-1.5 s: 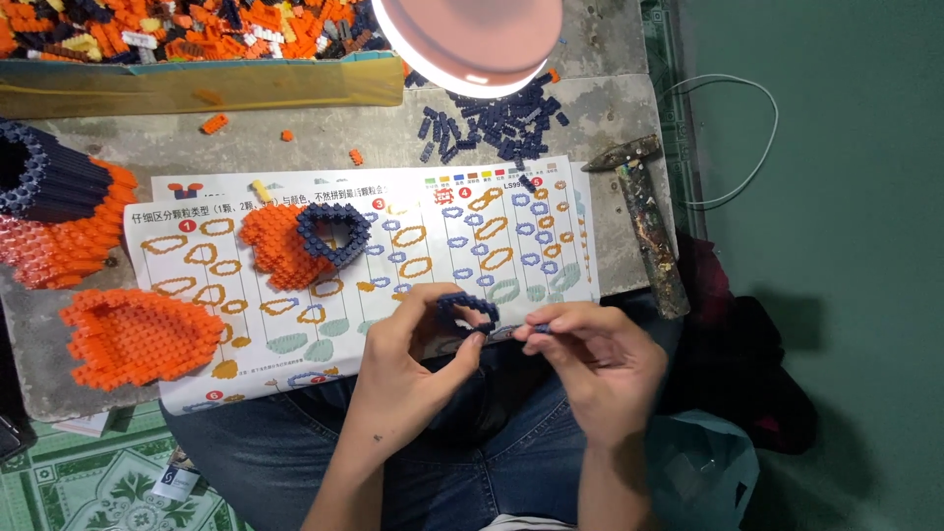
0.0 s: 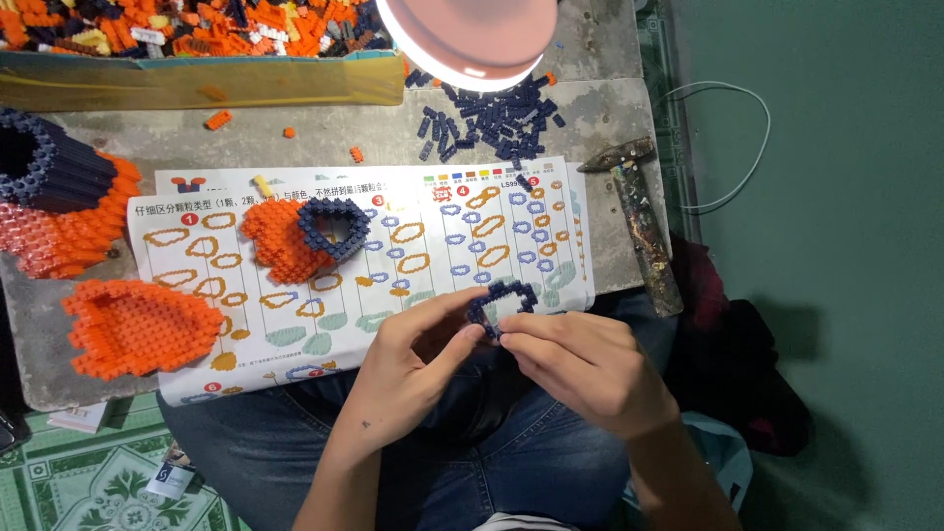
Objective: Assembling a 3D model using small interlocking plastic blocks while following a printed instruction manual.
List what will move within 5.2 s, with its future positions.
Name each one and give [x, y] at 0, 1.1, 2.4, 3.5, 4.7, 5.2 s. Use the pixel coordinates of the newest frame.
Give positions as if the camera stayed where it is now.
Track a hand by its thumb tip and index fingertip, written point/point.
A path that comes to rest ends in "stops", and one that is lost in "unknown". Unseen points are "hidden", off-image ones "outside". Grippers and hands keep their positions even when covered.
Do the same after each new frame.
navy block ring: [501, 308] [505, 310] [489, 331] [504, 325] [492, 294] [468, 275]
left hand: [478, 336]/[490, 292] [483, 336]/[499, 325] [489, 353]/[485, 286] [494, 341]/[501, 322] [475, 300]/[472, 275] [463, 304]/[453, 257]
right hand: [516, 356]/[509, 340] [515, 358]/[503, 337] [506, 346]/[504, 319] [509, 341]/[513, 313] [510, 305]/[510, 273] [481, 296]/[485, 258]

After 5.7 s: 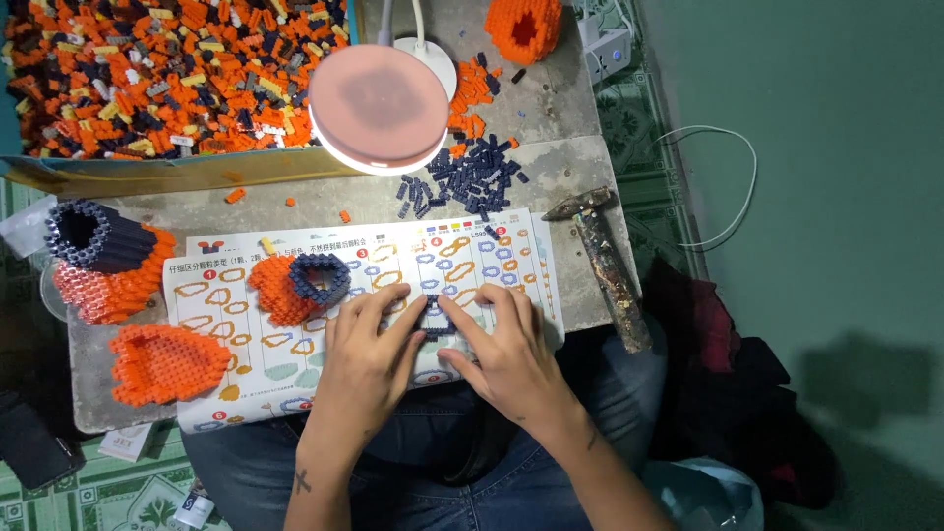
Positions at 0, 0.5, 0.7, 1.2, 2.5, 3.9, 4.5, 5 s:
navy block ring: [435, 316] [439, 338] [447, 342] [449, 340] [448, 338] [365, 316] stops
small orange and navy block assembly: [298, 286] [298, 286] [298, 286] [309, 282] [348, 312] stops
left hand: [420, 339]/[423, 297] [359, 342]/[366, 310] [316, 296]/[294, 252] [332, 306]/[295, 258] [361, 349]/[351, 291] [369, 352]/[347, 298] [370, 353]/[356, 302] [375, 355]/[357, 300]
right hand: [445, 354]/[444, 300] [463, 362]/[463, 337] [469, 369]/[472, 348] [481, 352]/[462, 321] [474, 351]/[466, 328] [399, 330]/[380, 297] [407, 332]/[385, 300] [520, 316]/[513, 302]

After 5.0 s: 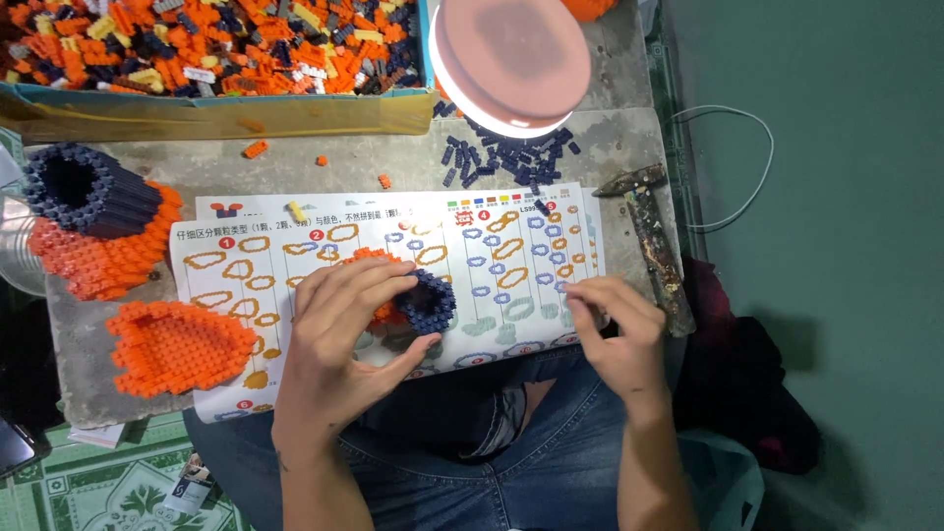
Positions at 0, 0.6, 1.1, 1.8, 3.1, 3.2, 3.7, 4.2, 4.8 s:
navy block ring: [426, 302] [428, 302] [430, 302] [407, 282] [406, 284] [406, 285] [451, 350] [474, 392] [473, 350]
small orange and navy block assembly: [397, 292] [400, 290] [402, 291] [382, 284] [381, 285] [381, 286] [369, 280] stops
left hand: [429, 342]/[416, 283] [432, 342]/[419, 284] [439, 339]/[417, 281] [422, 316]/[387, 260] [421, 313]/[384, 260] [421, 315]/[384, 262] [451, 382]/[429, 322] [473, 438]/[481, 342] [433, 374]/[401, 307]
right hand: [572, 302]/[568, 287] [565, 305]/[563, 293] [564, 305]/[563, 293] [565, 304]/[564, 292] [565, 304]/[564, 292] [565, 304]/[563, 292] [544, 344]/[544, 309] [487, 443]/[479, 370] [478, 383]/[463, 314]

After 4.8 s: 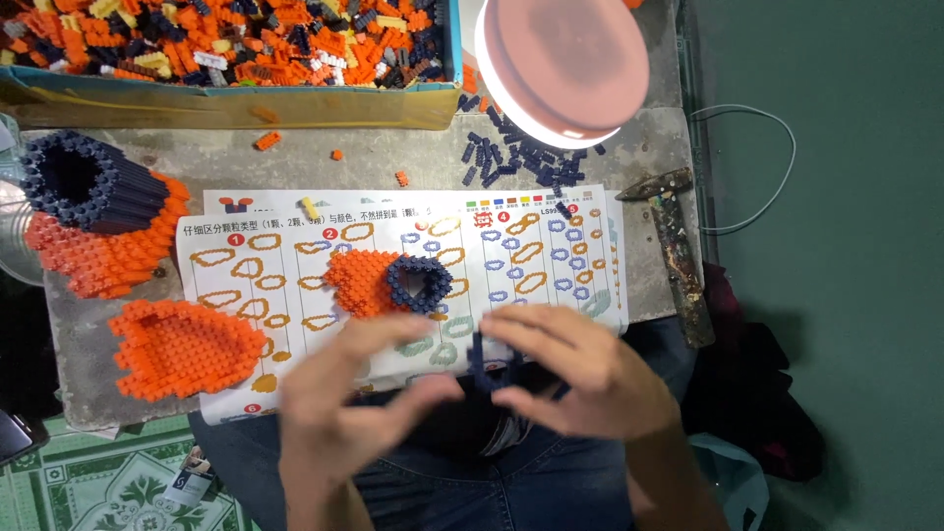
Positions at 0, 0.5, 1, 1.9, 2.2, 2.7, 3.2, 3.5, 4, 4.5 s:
navy block ring: [494, 363] [423, 294] [421, 295] [431, 298] hidden hidden hidden hidden hidden hidden
small orange and navy block assembly: [385, 283] [393, 285] [390, 286] [401, 288] [436, 306] [465, 401] [473, 417] [479, 435] [477, 433] [454, 440]
left hand: [452, 386]/[422, 317] [409, 334]/[390, 258] [409, 332]/[400, 275] [416, 340]/[406, 286] [447, 372]/[392, 290] [492, 465]/[460, 367] [501, 468]/[468, 392] [501, 504]/[468, 408] [495, 499]/[464, 409] [453, 491]/[409, 407]
right hand: [498, 396]/[485, 325] [457, 324]/[404, 267] [450, 325]/[399, 263] [452, 304]/[433, 268] [483, 345]/[479, 300] [506, 447]/[516, 415] [511, 458]/[525, 422] [503, 489]/[533, 384] [501, 485]/[519, 389] outside/[497, 432]

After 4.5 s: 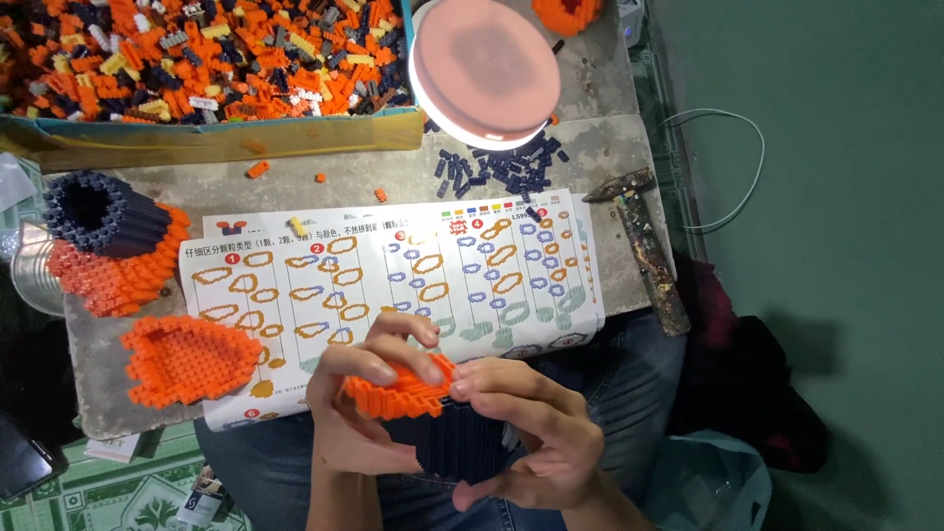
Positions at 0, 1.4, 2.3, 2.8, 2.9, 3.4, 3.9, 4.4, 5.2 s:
small orange and navy block assembly: [435, 413] [463, 398] [475, 395] [458, 397] [458, 397] [449, 386] [460, 382] [465, 366] [467, 368]
left hand: [437, 462]/[392, 383] [458, 455]/[446, 375] [453, 452]/[451, 383] [422, 458]/[444, 369] [424, 460]/[442, 375] [412, 432]/[415, 354] [447, 428]/[445, 351] [451, 412]/[443, 319] [463, 413]/[453, 328]
right hand: [457, 502]/[473, 403] [465, 474]/[491, 402] [456, 462]/[473, 421] [464, 447]/[481, 380] [459, 445]/[475, 387] [445, 451]/[516, 312] [455, 417]/[478, 356] [458, 425]/[506, 319] [474, 407]/[505, 318]

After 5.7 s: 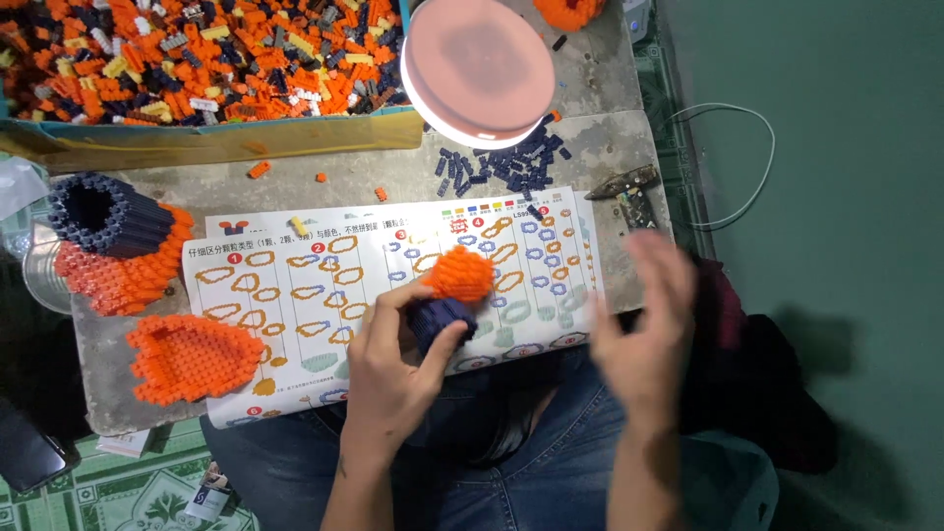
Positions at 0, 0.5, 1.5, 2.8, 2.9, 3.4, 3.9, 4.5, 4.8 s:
small orange and navy block assembly: [450, 296] [434, 279] [421, 281] stops
rusty hammer: [639, 221] [652, 231] [433, 303] [454, 312] [467, 309] [422, 338] [393, 338] [393, 338] [404, 339]
left hand: [462, 328]/[426, 287] [459, 314]/[387, 260] [447, 307]/[391, 265] [444, 315]/[384, 260] [440, 314]/[385, 264] [450, 314]/[385, 264] [441, 317]/[385, 264] stops
right hand: [585, 301]/[626, 240] [668, 274]/[681, 231] [553, 370]/[527, 323] [544, 359]/[531, 326] [553, 364]/[543, 327] [539, 392]/[515, 355] [538, 389]/[511, 352] [531, 391]/[506, 355] [536, 393]/[512, 359]

